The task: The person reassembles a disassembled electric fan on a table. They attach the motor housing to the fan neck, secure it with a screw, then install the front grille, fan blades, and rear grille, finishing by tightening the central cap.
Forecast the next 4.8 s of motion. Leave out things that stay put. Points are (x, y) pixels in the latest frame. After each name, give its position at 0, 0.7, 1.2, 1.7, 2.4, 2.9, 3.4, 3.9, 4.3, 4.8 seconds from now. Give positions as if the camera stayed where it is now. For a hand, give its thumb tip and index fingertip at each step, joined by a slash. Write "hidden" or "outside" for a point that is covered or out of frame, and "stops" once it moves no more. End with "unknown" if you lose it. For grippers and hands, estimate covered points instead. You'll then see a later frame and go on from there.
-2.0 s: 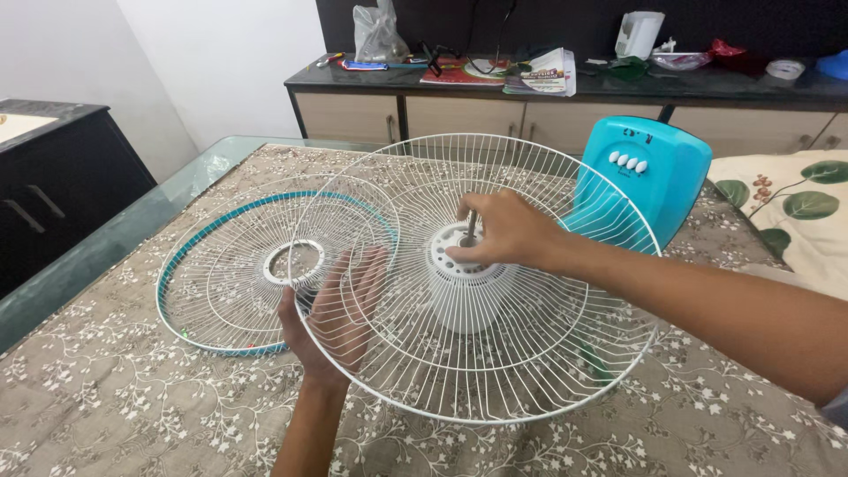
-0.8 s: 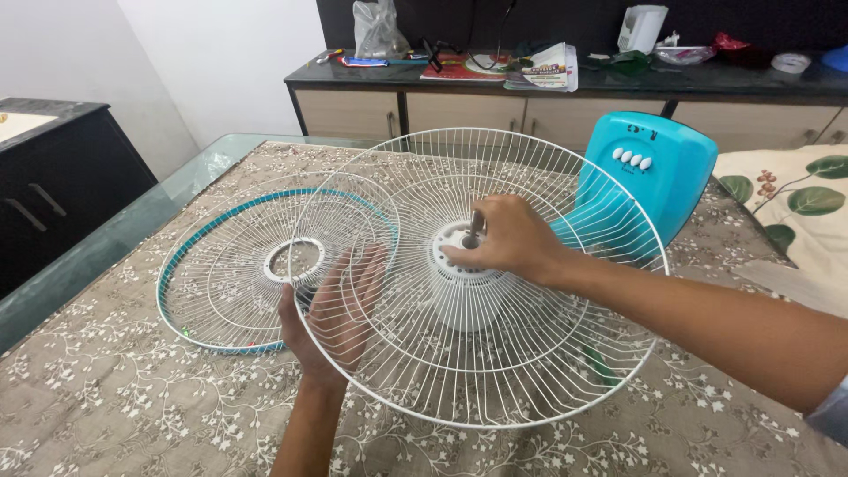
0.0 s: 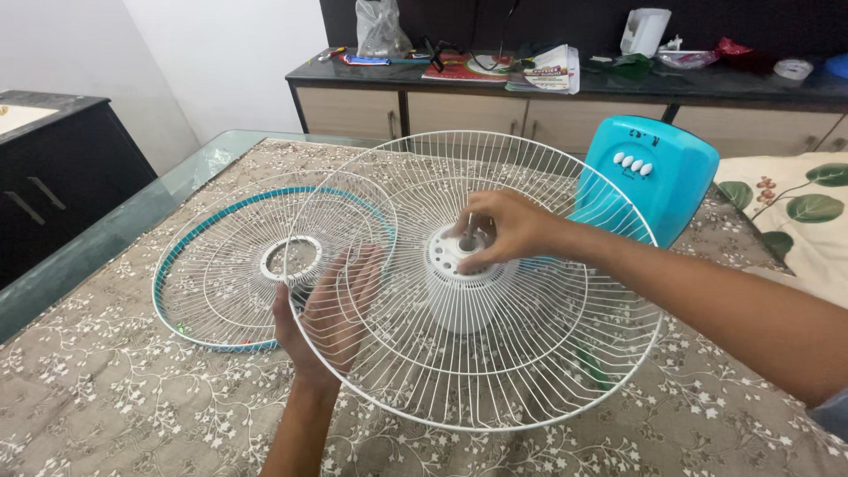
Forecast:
white wire rear grille: (470, 273) (470, 270) (471, 270) (470, 271) (473, 272) (471, 271) (466, 268) (469, 273) (467, 266) (465, 256)
white plastic lock nut: (468, 246) (465, 243) (465, 246) (466, 246) (466, 247) (464, 245) (461, 241) (464, 249) (462, 243) (507, 233)
left hand: (278, 288)/(349, 253) (280, 286)/(350, 253) (280, 285)/(349, 252) (280, 283)/(351, 254) (278, 285)/(348, 254) (275, 287)/(347, 254) (263, 295)/(346, 254) (342, 284)/(379, 262) (417, 315)/(423, 291) (455, 309)/(450, 282)
right hand: (464, 271)/(456, 240) (461, 270)/(455, 229) (478, 266)/(460, 238) (448, 267)/(481, 253) (476, 269)/(448, 238) (456, 266)/(475, 238) (455, 269)/(457, 222) (474, 270)/(447, 241) (464, 270)/(465, 232) (675, 134)/(677, 118)

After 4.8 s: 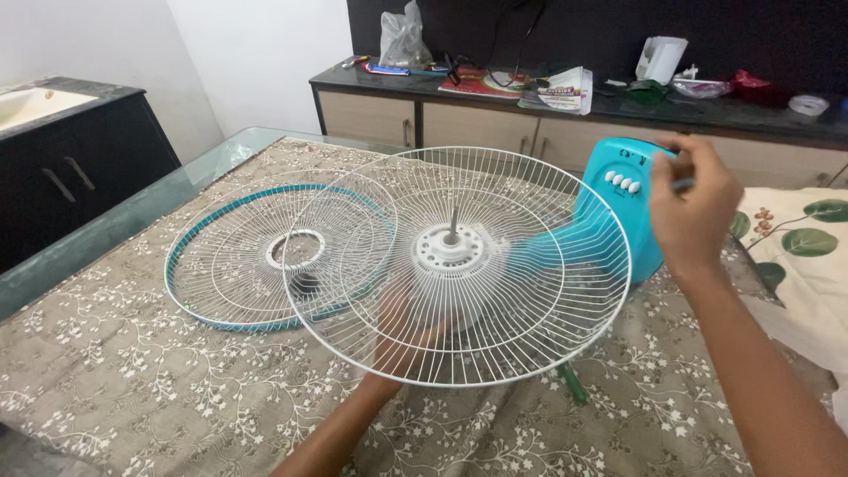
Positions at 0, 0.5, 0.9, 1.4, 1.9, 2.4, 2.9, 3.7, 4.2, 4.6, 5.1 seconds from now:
teal table fan body with white motor: (583, 238) (591, 247) (651, 283) (686, 308) (673, 302) (686, 310) stops
white wire rear grille: (453, 261) (456, 265) (493, 270) (510, 264) (494, 257) (513, 264) stops
white wire front grille: (289, 249) (289, 249) (289, 249) (289, 249) (289, 249) (289, 249) (259, 262) (226, 199) (238, 229) (243, 213) (370, 157)
black blade cap: (305, 282) (305, 282) (305, 282) (305, 282) (305, 282) (305, 282) (305, 282) (241, 237) (249, 256) (252, 240) (356, 209)
left hand: (441, 311)/(441, 286) (471, 315)/(460, 290) (489, 283)/(473, 256) (506, 272)/(489, 245) (489, 296)/(471, 267) (371, 308)/(357, 275) (278, 330)/(279, 321) (244, 275)/(241, 266) (257, 283)/(253, 272) (261, 273)/(255, 258) (353, 277)/(350, 266)
right hand: (657, 160)/(660, 145) (557, 261)/(561, 217) (600, 298)/(610, 255) (618, 320)/(630, 278) (770, 347)/(793, 337) (782, 362)/(844, 358) (617, 310)/(662, 292) (547, 273)/(555, 257) (664, 304)/(661, 287) (655, 307)/(658, 295) (606, 231)/(605, 207)

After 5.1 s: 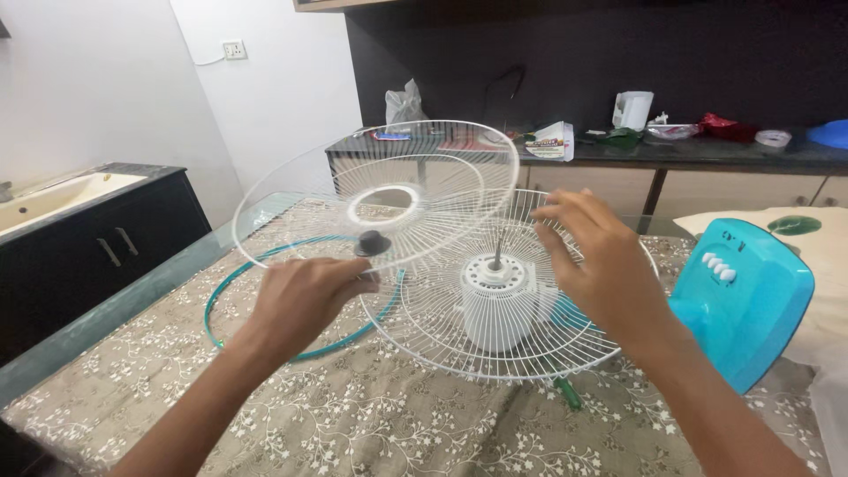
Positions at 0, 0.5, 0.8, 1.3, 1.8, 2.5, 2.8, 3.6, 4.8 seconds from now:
white wire front grille: (382, 203) (454, 191) (481, 201) (418, 202) (292, 257) (308, 286) stops
black blade cap: (372, 244) (439, 246) (451, 255) (539, 181) (644, 271) (650, 385) (796, 385) hidden outside
translucent three-blade fan propeller: (832, 395) (832, 395) (832, 395) (832, 395) (832, 395) (832, 395) (832, 395) outside outside
left hand: (370, 285)/(368, 279) (434, 306)/(436, 309) (458, 330)/(452, 328) (410, 296)/(409, 302) (328, 295)/(315, 294) (343, 334)/(337, 327) (409, 367)/(400, 375) (777, 418)/(776, 394) outside
right hand: (540, 234)/(541, 220) (461, 246)/(432, 220) (456, 273)/(438, 260) (539, 200)/(525, 165) (653, 269)/(635, 249) (652, 371)/(659, 374) (773, 356)/(763, 369) outside outside

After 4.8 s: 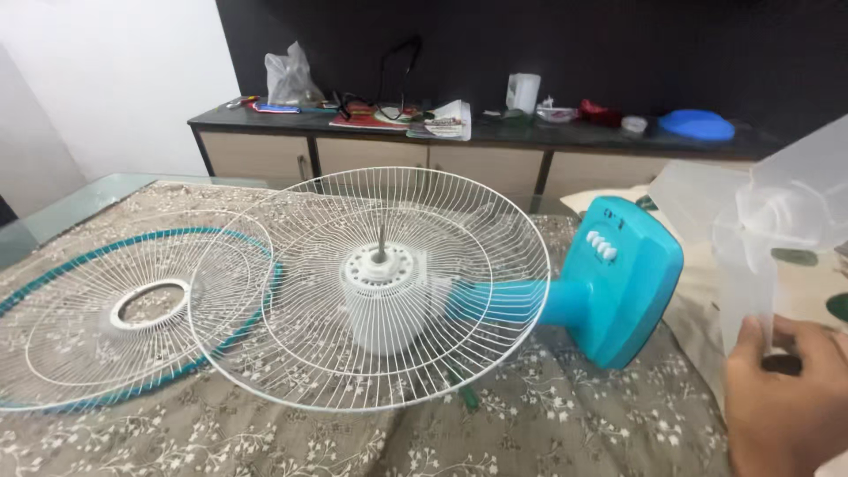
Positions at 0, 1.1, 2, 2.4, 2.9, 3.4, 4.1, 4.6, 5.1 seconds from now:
white wire rear grille: (374, 281) (374, 281) (374, 281) (374, 281) (374, 281) (374, 281) (390, 267) (388, 269) (373, 267)
translucent three-blade fan propeller: (766, 215) (283, 107) (315, 127) (332, 165) (341, 168) (335, 178) (341, 174) (341, 194) (322, 187)
left hand: (757, 335)/(785, 338) (316, 237)/(293, 215) (343, 249)/(353, 218) (375, 250)/(386, 242) (371, 270)/(388, 228) (369, 279)/(386, 222) (238, 236)/(246, 241) (235, 212)/(256, 235) (231, 204)/(250, 236)
right hand: (751, 341)/(766, 342) (490, 249)/(480, 231) (454, 205)/(448, 218) (445, 230)/(440, 239) (449, 232)/(452, 242) (453, 235)/(453, 243) (449, 241)/(464, 255) (458, 253)/(472, 262) (434, 234)/(457, 222)

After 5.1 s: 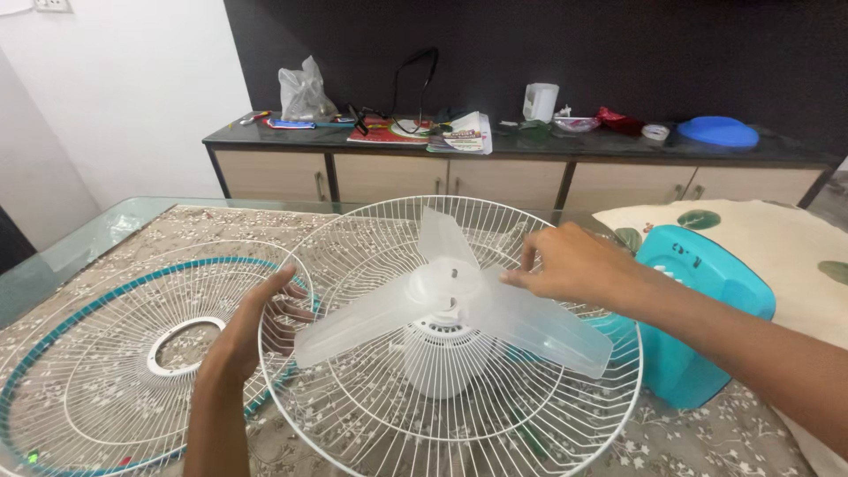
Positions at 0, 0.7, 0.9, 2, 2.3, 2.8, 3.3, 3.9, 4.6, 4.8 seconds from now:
white wire rear grille: (447, 334) (469, 329) (470, 326) (476, 332) (465, 334) stops
black blade cap: hidden hidden hidden (519, 271) (514, 272) (503, 267) (468, 273) stops
translucent three-blade fan propeller: (450, 288) (462, 287) (470, 286) (480, 286) (473, 285) (469, 283) stops
left hand: (286, 270)/(301, 298) (299, 253)/(301, 268) (308, 246)/(313, 261) (317, 258)/(313, 268) (317, 268)/(294, 262) (319, 304)/(328, 280) (330, 304)/(331, 301) (330, 304)/(327, 287) stops
right hand: (510, 292)/(531, 275) (468, 276)/(461, 266) (480, 277)/(465, 268) (482, 290)/(481, 267) (495, 294)/(474, 265) (480, 248)/(476, 236) (456, 263)/(449, 258) (485, 287)/(462, 258) (447, 263)/(507, 276) (462, 244)/(482, 247)

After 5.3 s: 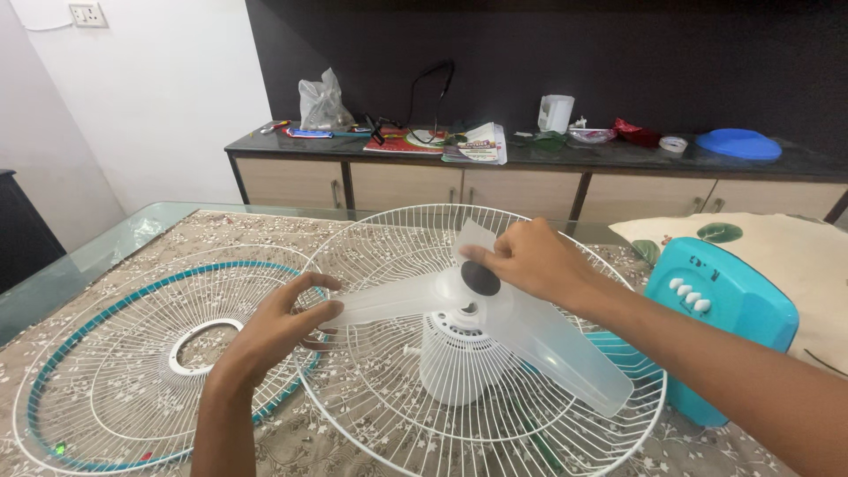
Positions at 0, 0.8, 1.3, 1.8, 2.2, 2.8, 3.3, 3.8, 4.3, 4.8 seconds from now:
right hand: (473, 258)/(519, 281) (475, 269)/(473, 262) (481, 273)/(479, 262) (491, 282)/(464, 267) (479, 274)/(468, 254) (494, 288)/(457, 252) (478, 280)/(479, 264) (470, 280)/(475, 262) (484, 294)/(463, 282) (469, 278)/(472, 272)

